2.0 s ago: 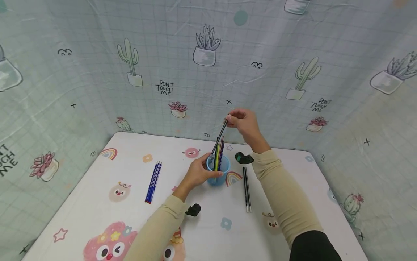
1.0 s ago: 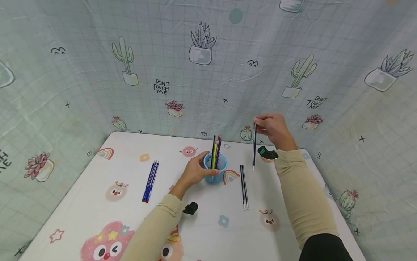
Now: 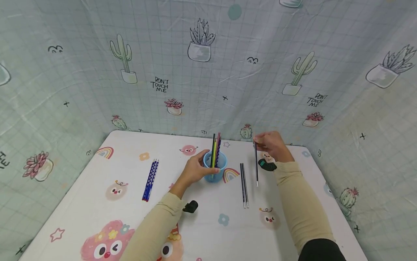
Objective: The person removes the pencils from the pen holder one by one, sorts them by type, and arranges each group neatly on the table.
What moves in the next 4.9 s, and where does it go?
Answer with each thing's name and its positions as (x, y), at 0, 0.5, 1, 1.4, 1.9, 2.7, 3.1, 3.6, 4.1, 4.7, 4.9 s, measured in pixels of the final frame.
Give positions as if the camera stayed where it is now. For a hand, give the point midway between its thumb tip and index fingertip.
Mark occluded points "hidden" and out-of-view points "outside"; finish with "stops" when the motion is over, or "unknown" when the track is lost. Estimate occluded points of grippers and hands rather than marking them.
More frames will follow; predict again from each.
dark striped pencil: (256, 163) (254, 167) (252, 174) (251, 176) (247, 182) (242, 179) stops
right hand: (253, 139) (251, 146) (249, 153) (248, 155) (247, 158) (244, 161) (244, 163) (244, 164) (241, 160) (228, 161) (222, 162)

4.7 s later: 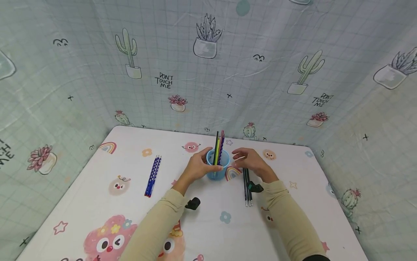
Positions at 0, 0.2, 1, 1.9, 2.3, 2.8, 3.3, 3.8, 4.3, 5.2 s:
neon yellow pencil: (218, 152) (218, 152) (218, 152) (218, 152) (225, 147) (225, 147) (219, 142) (203, 139) (185, 149) (165, 161)
left hand: (217, 157) (217, 157) (216, 157) (218, 150) (222, 150) (224, 146) (218, 131) (202, 125) (185, 135) (167, 148)
right hand: (231, 159) (225, 160) (217, 163) stops

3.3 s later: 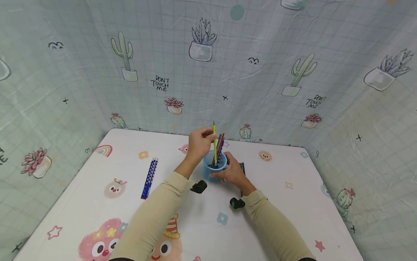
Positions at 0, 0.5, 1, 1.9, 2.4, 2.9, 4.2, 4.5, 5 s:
neon yellow pencil: (215, 144) (199, 140) (182, 150) (162, 163) (156, 170) (154, 174) (155, 180) stops
left hand: (215, 132) (199, 127) (182, 137) (164, 150) (158, 159) (155, 163) (155, 165) (164, 162) (186, 158)

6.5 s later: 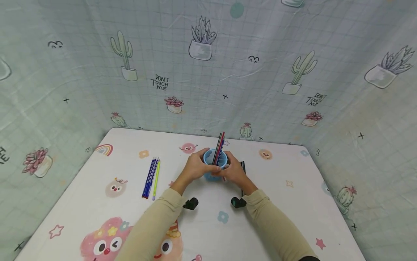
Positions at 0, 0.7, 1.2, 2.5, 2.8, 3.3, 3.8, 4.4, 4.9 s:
red striped pencil: (220, 149) (220, 149) (220, 149) (227, 133) (236, 126) (249, 128) (254, 136) (255, 145) (256, 152)
right hand: (214, 163) (217, 162) (225, 145) (232, 110) (242, 101) (253, 101) (256, 108) (255, 118) (252, 127)

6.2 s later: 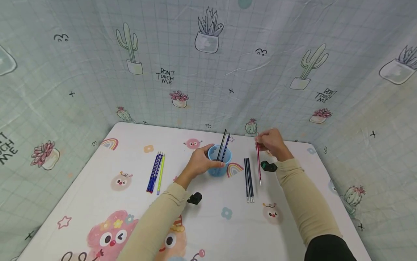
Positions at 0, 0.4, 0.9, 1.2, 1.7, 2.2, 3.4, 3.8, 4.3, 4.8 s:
red striped pencil: (259, 164) (260, 168) (260, 173) (259, 176) (256, 178) stops
right hand: (255, 139) (254, 144) (253, 150) (253, 152) (251, 156) (250, 159) (244, 156) (233, 157) (222, 161) (217, 161)

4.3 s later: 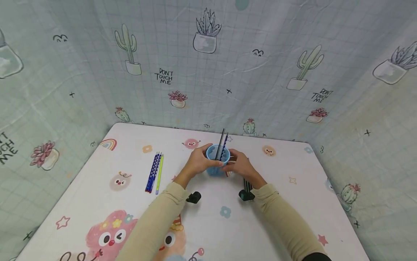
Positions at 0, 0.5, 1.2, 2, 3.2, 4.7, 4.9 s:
blue patterned pencil: (223, 146) (223, 146) (223, 146) (226, 144) (204, 140) (164, 171) (164, 172)
left hand: (219, 155) (218, 154) (222, 140) (227, 140) (205, 128) (167, 158) (165, 161)

